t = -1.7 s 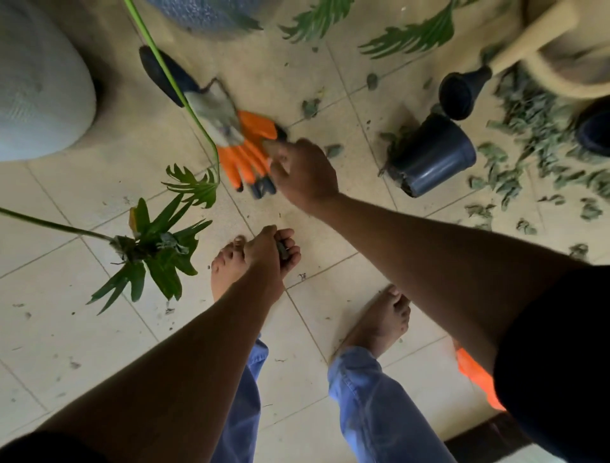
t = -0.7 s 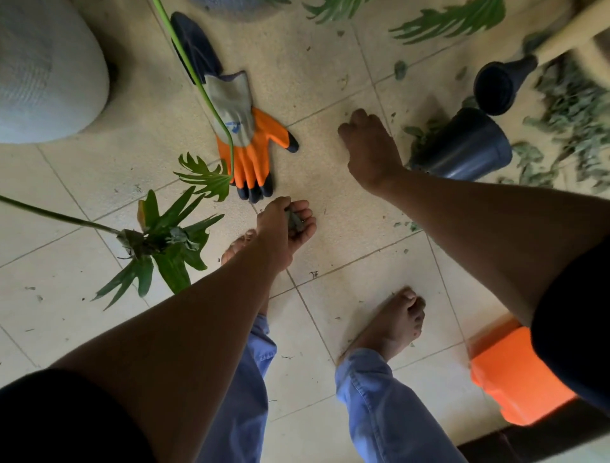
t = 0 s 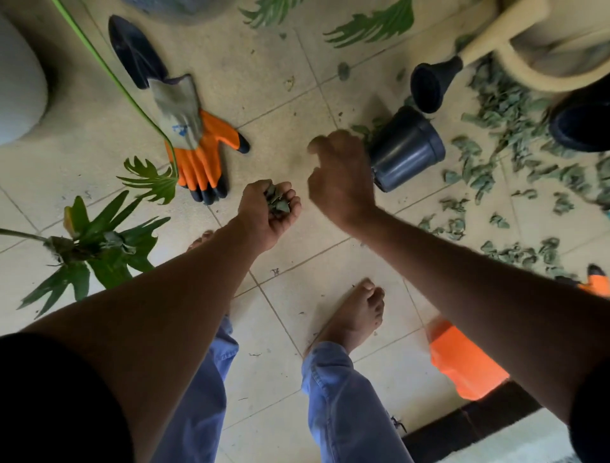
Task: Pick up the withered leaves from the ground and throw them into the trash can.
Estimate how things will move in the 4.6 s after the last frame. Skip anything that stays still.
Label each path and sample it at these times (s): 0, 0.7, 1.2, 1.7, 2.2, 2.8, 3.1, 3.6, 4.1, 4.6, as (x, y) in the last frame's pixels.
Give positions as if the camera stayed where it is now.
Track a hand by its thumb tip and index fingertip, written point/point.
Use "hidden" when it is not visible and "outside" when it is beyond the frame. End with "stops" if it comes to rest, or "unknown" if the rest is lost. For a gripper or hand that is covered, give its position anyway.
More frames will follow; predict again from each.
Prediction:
handful of withered leaves: (277, 202) (284, 228) (270, 196) (267, 211) (291, 226) (304, 240) (335, 261) (388, 271) (351, 266) (331, 258)
small black plastic pot: (404, 149) (322, 156) (291, 137) stops
crumpled withered leaves: (367, 131) (367, 131) (367, 131) (367, 131) (349, 158) (369, 212) (450, 315) hidden hidden hidden
withered leaf sprig: hidden (388, 226) (388, 226) (388, 226) (388, 226) (388, 226) (388, 226) (388, 226) (388, 226) (367, 213)
left hand: (273, 188)/(287, 190) (280, 212)/(292, 214) (268, 181)/(280, 183) (267, 196)/(278, 199) (292, 210)/(301, 214) (298, 226)/(316, 232) (333, 248)/(345, 256) (390, 245)/(404, 258) (359, 248)/(364, 260) (338, 238)/(342, 250)
right hand: (327, 175)/(317, 151) (338, 102)/(342, 93) (350, 94)/(345, 67) (369, 119)/(362, 97) (349, 174)/(358, 142) (359, 200)/(353, 196) (354, 257)/(353, 255) (449, 283)/(437, 265) (403, 249)/(435, 226) (376, 246)/(382, 208)

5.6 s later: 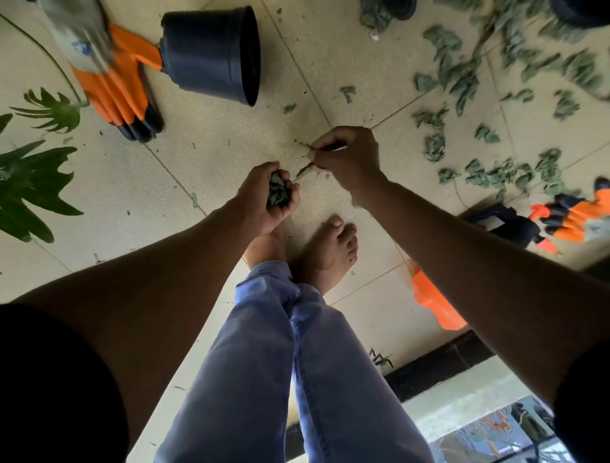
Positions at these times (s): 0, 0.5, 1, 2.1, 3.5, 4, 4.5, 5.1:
handful of withered leaves: (277, 189) (285, 189) (292, 188) (265, 170) (303, 134) (291, 126) (295, 151) (328, 169)
withered leaf clump: (374, 15) (374, 15) (374, 15) (374, 15) (374, 15) (363, 61) (354, 102) hidden
left hand: (280, 166)/(285, 177) (293, 159)/(301, 171) (308, 169)/(303, 177) (271, 142)/(274, 154) (315, 103)/(328, 105) (303, 100)/(307, 111) (307, 127)/(311, 139) (346, 140)/(356, 158)
right hand: (312, 158)/(316, 151) (288, 189)/(287, 182) (363, 215)/(369, 191) (300, 118)/(294, 118) (322, 108)/(311, 102) (357, 39)/outside (374, 119)/(358, 113) (347, 190)/(337, 151)

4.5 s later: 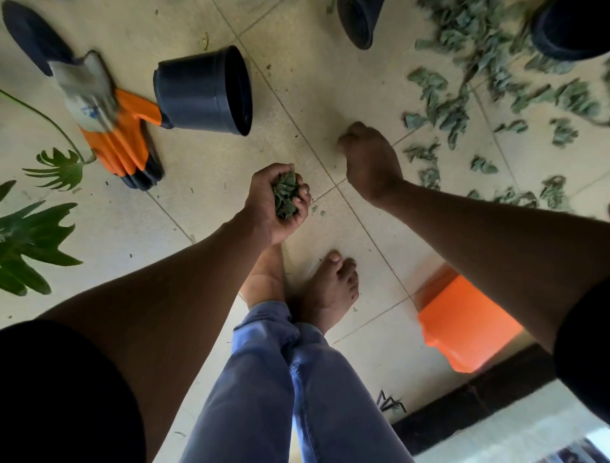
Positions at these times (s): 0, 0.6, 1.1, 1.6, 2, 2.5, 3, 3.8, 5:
handful of withered leaves: (285, 194) (316, 211) (356, 213) (353, 202) (356, 215) (344, 209) (352, 218) (343, 223) (333, 205)
curled withered leaves: (426, 165) (426, 165) (426, 165) (421, 165) (390, 197) hidden hidden hidden hidden
withered leaf cluster: (510, 199) (510, 199) (510, 199) (510, 199) (510, 199) (510, 199) (488, 202) (408, 211) hidden
left hand: (296, 170)/(299, 182) (334, 182)/(342, 200) (379, 190)/(379, 197) (371, 181)/(374, 192) (372, 197)/(379, 205) (364, 192)/(363, 198) (370, 200)/(368, 209) (363, 203)/(360, 213) (341, 187)/(344, 195)
right hand: (364, 158)/(348, 153) (335, 232)/(323, 194) (395, 219)/(392, 189) (442, 188)/(430, 159) (398, 196)/(394, 194) (399, 213)/(393, 189) (446, 210)/(500, 187) (407, 214)/(402, 209) (422, 247)/(422, 200)

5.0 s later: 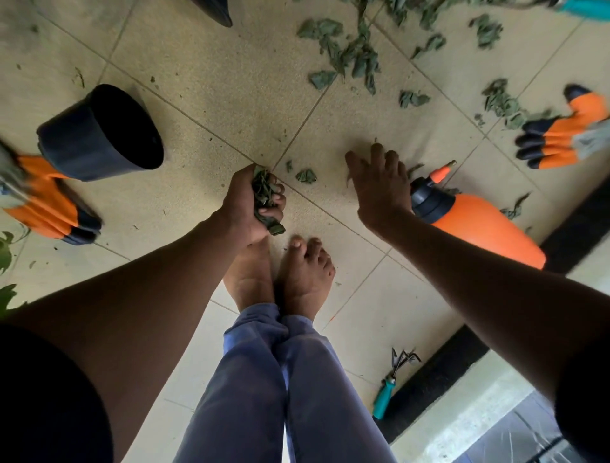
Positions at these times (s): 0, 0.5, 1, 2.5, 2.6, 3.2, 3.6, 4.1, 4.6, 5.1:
handful of withered leaves: (265, 196) (263, 201) (246, 197) (256, 208) (260, 206) (442, 306) (464, 316) (441, 323) (416, 320) (508, 290)
left hand: (269, 175)/(271, 183) (264, 181)/(267, 187) (256, 170)/(262, 175) (236, 228)/(247, 226) (237, 219)/(249, 221) (463, 270)/(482, 311) (484, 288)/(488, 315) (450, 307)/(470, 332) (430, 305)/(435, 322) (526, 262)/(538, 288)
right hand: (376, 203)/(359, 158) (337, 176)/(326, 174) (260, 195)/(252, 195) (256, 192)/(255, 188) (268, 202)/(257, 199) (378, 277)/(369, 276) (439, 279)/(437, 285) (423, 375)/(422, 367) (441, 372)/(434, 361) (532, 314)/(519, 297)

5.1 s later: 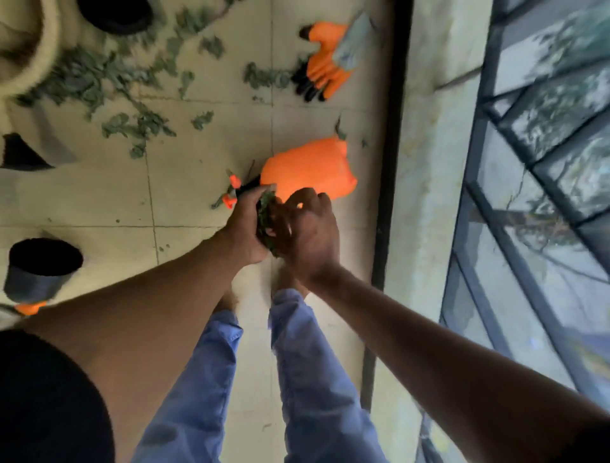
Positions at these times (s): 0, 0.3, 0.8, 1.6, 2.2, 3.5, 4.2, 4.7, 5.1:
handful of withered leaves: (266, 218) (234, 195) (234, 238) (149, 268) (184, 263) (252, 197) (261, 192) (242, 194) (228, 201)
orange pump sprayer: (305, 172) (294, 175) (298, 184) (134, 209) (108, 223) stops
left hand: (277, 190)/(274, 206) (239, 162)/(232, 175) (243, 212)/(234, 222) (159, 236)/(149, 251) (192, 236)/(183, 248) (249, 172)/(246, 182) (263, 166)/(260, 177) (240, 172)/(240, 176) (226, 172)/(228, 183)
right hand: (275, 225)/(276, 217) (278, 172)/(274, 152) (305, 151)/(323, 148) (169, 222)/(179, 228) (208, 200)/(192, 192) (277, 167)/(267, 163) (306, 153)/(305, 144) (237, 180)/(234, 170) (227, 195)/(230, 193)

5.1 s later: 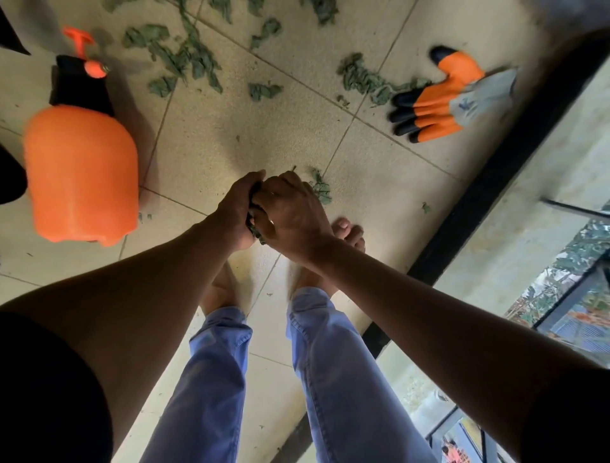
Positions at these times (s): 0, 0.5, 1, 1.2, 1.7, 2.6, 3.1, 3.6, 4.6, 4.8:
handful of withered leaves: (254, 212) (257, 216) (241, 226) (244, 236) (235, 216) (265, 161) (290, 115) (297, 116) (312, 142) (305, 140)
orange and grey gardening glove: (452, 97) (452, 97) (452, 97) (452, 97) (452, 97) (452, 97) (452, 97) (458, 86) (454, 118) (454, 118)
thin dry leaf stem: (287, 176) (287, 176) (270, 198) (267, 200) (227, 164) (261, 90) (286, 35) (303, 47) (321, 81) (312, 81)
left hand: (267, 175)/(266, 192) (267, 187)/(261, 197) (250, 199)/(244, 208) (252, 208)/(246, 219) (237, 186)/(234, 195) unknown
right hand: (260, 209)/(263, 206) (318, 189)/(312, 168) (292, 192)/(278, 184) (294, 194)/(287, 194) (245, 187)/(241, 188) (264, 131)/(251, 136) (332, 84)/(308, 97) outside/(419, 36) (412, 79)/(406, 75) (378, 88)/(365, 65)

